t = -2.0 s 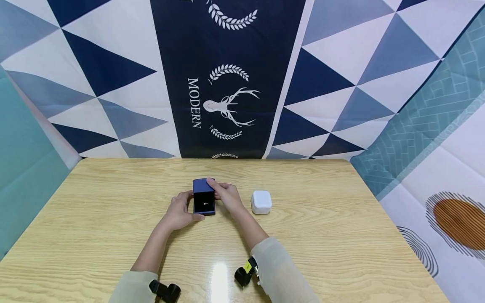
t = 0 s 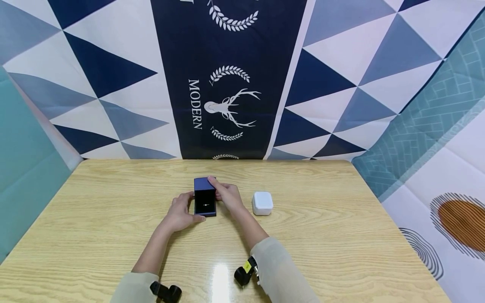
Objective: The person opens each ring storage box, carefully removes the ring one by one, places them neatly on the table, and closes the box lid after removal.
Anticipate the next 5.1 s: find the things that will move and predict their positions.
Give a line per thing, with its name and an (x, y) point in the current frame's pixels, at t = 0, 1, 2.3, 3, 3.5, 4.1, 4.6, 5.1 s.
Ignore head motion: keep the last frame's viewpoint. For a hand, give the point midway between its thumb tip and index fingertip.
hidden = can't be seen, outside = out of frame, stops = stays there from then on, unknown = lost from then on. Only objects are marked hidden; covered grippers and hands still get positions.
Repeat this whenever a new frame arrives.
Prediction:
right hand: (219, 182) (220, 181) (219, 182) (219, 182) (221, 181) (224, 182) (226, 188) (225, 196)

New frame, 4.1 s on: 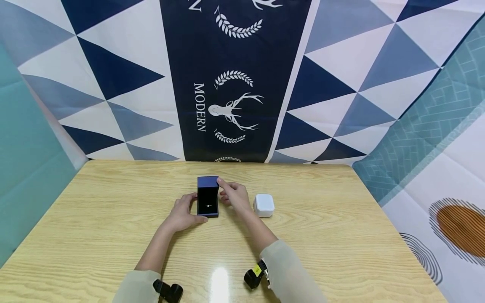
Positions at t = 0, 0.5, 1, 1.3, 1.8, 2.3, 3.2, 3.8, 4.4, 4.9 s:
right hand: (226, 183) (228, 189) (227, 197) (226, 199) (223, 202) (220, 205) stops

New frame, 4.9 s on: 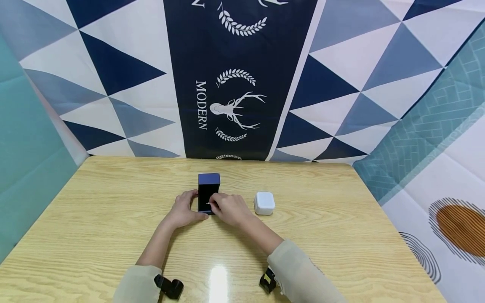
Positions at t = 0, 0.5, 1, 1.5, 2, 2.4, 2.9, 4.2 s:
small silver ring: (209, 204) (207, 207) (206, 211) (205, 215) (203, 220) (202, 223) (200, 225) (199, 228)
right hand: (219, 203) (217, 207) (217, 211) (215, 215) (213, 220) (211, 223) (211, 226) (210, 231)

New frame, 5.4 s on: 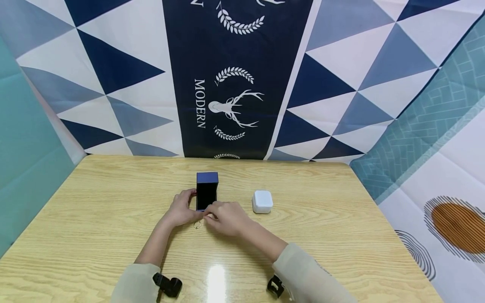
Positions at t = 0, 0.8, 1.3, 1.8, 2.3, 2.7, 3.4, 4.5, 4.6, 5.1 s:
right hand: (213, 218) (224, 196) (225, 191) (228, 182) (226, 177) (224, 174) (221, 172) (219, 175) stops

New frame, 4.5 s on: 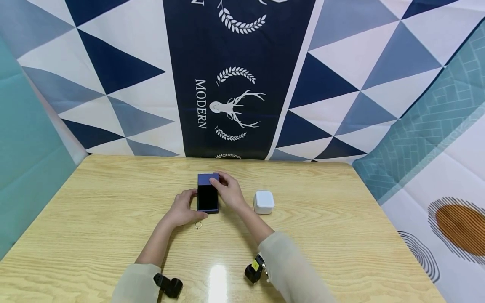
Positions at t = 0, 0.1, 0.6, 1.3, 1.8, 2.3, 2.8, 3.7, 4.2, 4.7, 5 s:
right hand: (220, 175) (220, 176) (220, 177) (220, 178) (220, 180) (220, 180) (220, 182) (220, 184) stops

